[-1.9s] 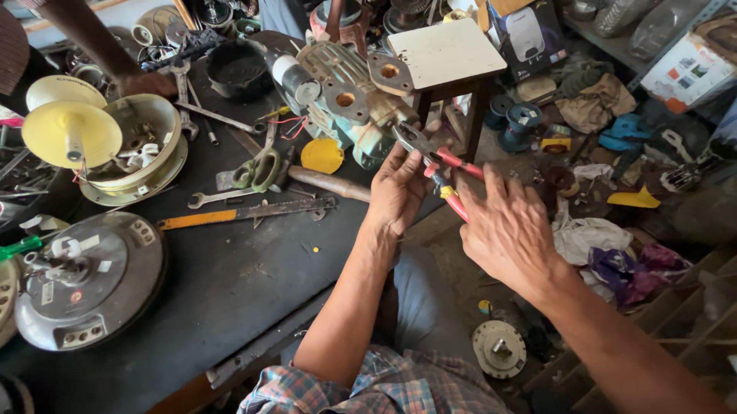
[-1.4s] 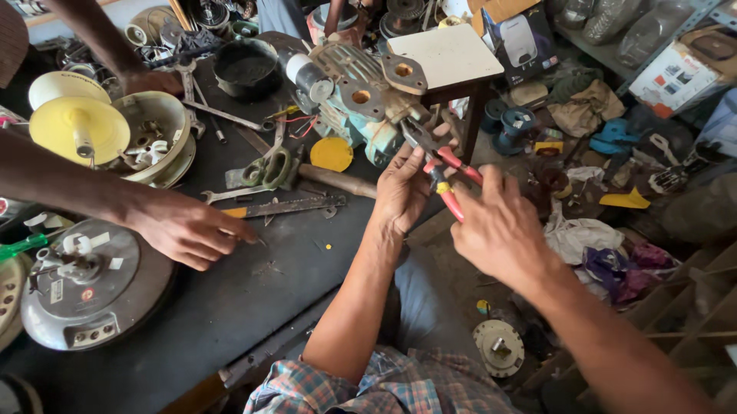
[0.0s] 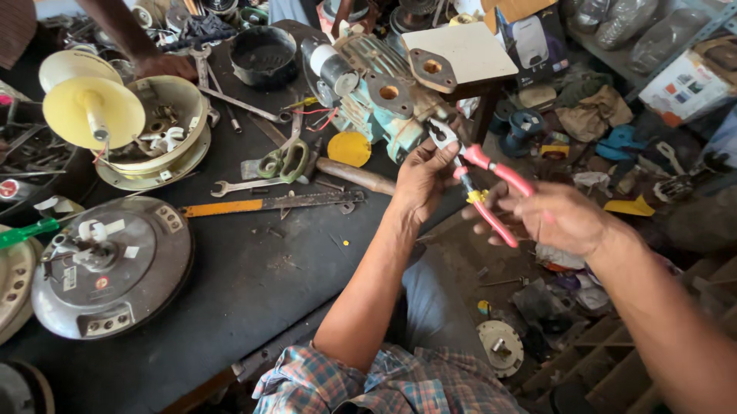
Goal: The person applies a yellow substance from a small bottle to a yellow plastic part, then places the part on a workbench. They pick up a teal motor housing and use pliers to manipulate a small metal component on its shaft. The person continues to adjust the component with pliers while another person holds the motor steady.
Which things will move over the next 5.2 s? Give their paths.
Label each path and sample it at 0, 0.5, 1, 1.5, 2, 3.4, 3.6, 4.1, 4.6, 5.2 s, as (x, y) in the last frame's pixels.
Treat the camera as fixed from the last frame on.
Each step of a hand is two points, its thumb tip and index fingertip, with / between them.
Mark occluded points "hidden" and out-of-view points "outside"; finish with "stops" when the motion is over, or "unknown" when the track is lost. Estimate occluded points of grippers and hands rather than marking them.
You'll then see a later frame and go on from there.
red-handled pliers: (470, 167) (474, 164) (472, 161) (474, 159) (476, 164) (469, 160) (465, 182) (442, 199) stops
left hand: (452, 146)/(456, 138) (452, 146)/(462, 136) (448, 144)/(462, 128) (452, 142)/(460, 129) (455, 149)/(463, 141) (450, 148)/(460, 140) (451, 167)/(461, 156) (427, 188)/(439, 170) stops
right hand: (515, 203)/(486, 199) (510, 212)/(479, 190) (500, 214)/(482, 186) (505, 209)/(488, 215) (505, 217)/(485, 198) (504, 212)/(504, 193) (490, 241)/(496, 213) (465, 258)/(467, 216) (462, 260)/(463, 213) (465, 256)/(457, 232)

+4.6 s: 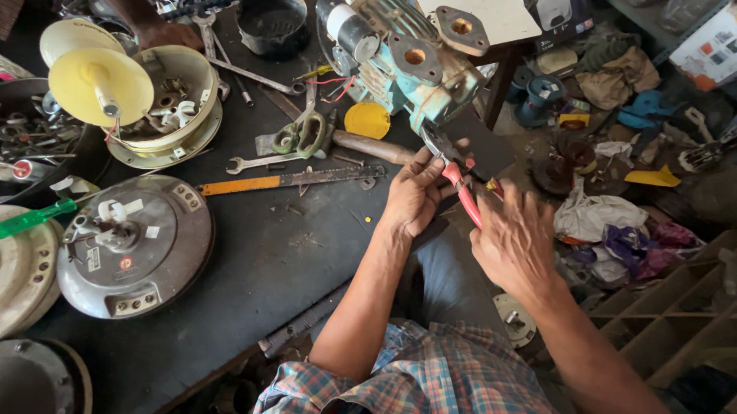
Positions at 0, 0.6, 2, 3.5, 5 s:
red-handled pliers: (458, 171) (458, 166) (458, 166) (484, 131) (492, 153)
left hand: (440, 159)/(452, 139) (439, 154)/(449, 142) (438, 155)/(446, 136) (467, 118)/(476, 105) (476, 132)/(486, 124)
right hand: (479, 231)/(480, 183) (481, 227)/(473, 203) (473, 227)/(469, 191) (507, 193)/(509, 149) (515, 208)/(509, 163)

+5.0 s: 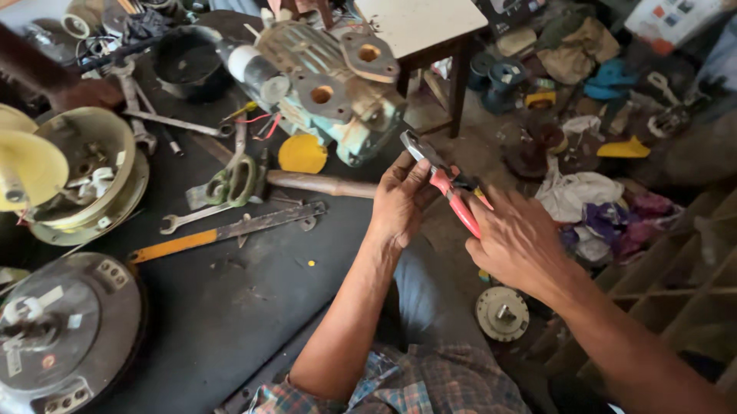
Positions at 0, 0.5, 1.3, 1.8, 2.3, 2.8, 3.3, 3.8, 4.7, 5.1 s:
red-handled pliers: (443, 179) (455, 146) (459, 147) (451, 150) (449, 173) (255, 329) (154, 299) (189, 268) stops
small dark bolt: hidden hidden hidden hidden hidden hidden hidden (393, 177) (391, 156) (389, 155)
left hand: (423, 158)/(434, 147) (419, 140)/(422, 122) (419, 138)/(418, 117) (417, 135)/(428, 124) (438, 147)/(445, 136) (269, 274)/(266, 249) (155, 256)/(101, 241) (205, 232)/(131, 203) (201, 219)/(160, 203) (203, 218)/(166, 203)
right hand: (474, 237)/(462, 189) (476, 195)/(468, 154) (476, 210)/(475, 185) (475, 209)/(467, 188) (480, 223)/(467, 183) (353, 293)/(351, 269) (217, 283)/(207, 268) (378, 176)/(376, 169) (389, 162)/(390, 152) (386, 165)/(396, 149)

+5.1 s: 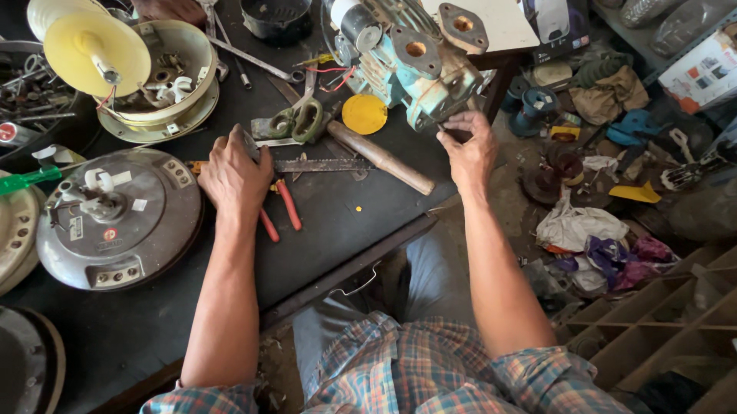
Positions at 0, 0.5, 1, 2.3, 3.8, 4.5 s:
red-handled pliers: (264, 184) (268, 183) (275, 196) (249, 179) stops
small dark bolt: (446, 125) (445, 121) (447, 133) hidden (427, 134) hidden
small silver bolt: hidden hidden (221, 92) (241, 168) (287, 173) (383, 161)
left hand: (266, 148)/(235, 126) (268, 148)/(240, 126) (268, 158)/(238, 136) (246, 169)/(279, 179) (300, 181)/(313, 195) (336, 196)/(324, 196)
right hand: (441, 134)/(455, 121) (445, 123)/(447, 121) (444, 140)/(456, 136) (451, 137)/(463, 138) (421, 142)/(431, 134) (387, 166)/(390, 156)

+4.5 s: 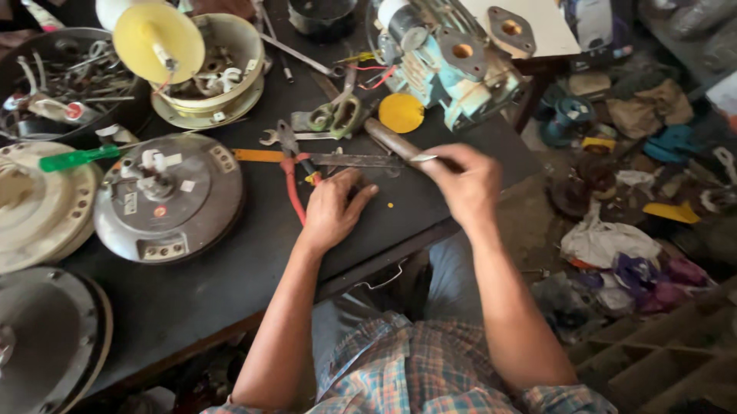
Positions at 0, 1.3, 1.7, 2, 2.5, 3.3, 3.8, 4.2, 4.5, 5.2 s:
small silver bolt: (424, 158) (478, 131) (478, 128) (477, 128) (476, 129) (477, 128) (475, 127) (473, 127) (470, 133) hidden
left hand: (374, 189)/(362, 188) (382, 191)/(370, 190) (383, 191)/(372, 189) (383, 191)/(373, 189) (380, 192)/(371, 190) (379, 192)/(368, 189) (377, 192)/(367, 189) (375, 194)/(365, 190) (368, 192)/(357, 191) (322, 169)/(273, 117)
right hand: (427, 163)/(430, 153) (473, 133)/(487, 125) (475, 132)/(486, 127) (473, 131)/(486, 129) (472, 132)/(485, 129) (473, 127)/(483, 129) (470, 131)/(481, 131) (468, 130)/(477, 133) (468, 139)/(479, 132) (358, 222)/(355, 194)

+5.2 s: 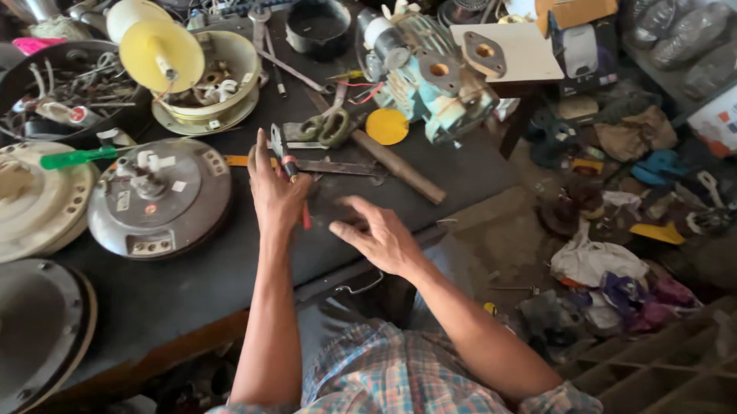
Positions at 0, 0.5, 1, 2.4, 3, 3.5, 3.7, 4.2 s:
red-handled pliers: (288, 167) (466, 221) (527, 215) (514, 157) (510, 165) stops
teal pump motor: (428, 76) (428, 76) (429, 62) (433, 74) (441, 65) (438, 71) stops
left hand: (308, 177)/(263, 127) (471, 166)/(456, 93) (470, 71)/(479, 39) (494, 64)/(493, 30) (513, 64)/(514, 35) (506, 162)/(499, 157) (499, 141)/(500, 140) (499, 143)/(494, 138)
right hand: (336, 224)/(336, 199) (485, 237)/(469, 222) (536, 244)/(535, 237) (536, 167)/(538, 145) (546, 181)/(532, 189) (552, 171)/(541, 176) (547, 164)/(531, 174) (556, 183)/(549, 157)

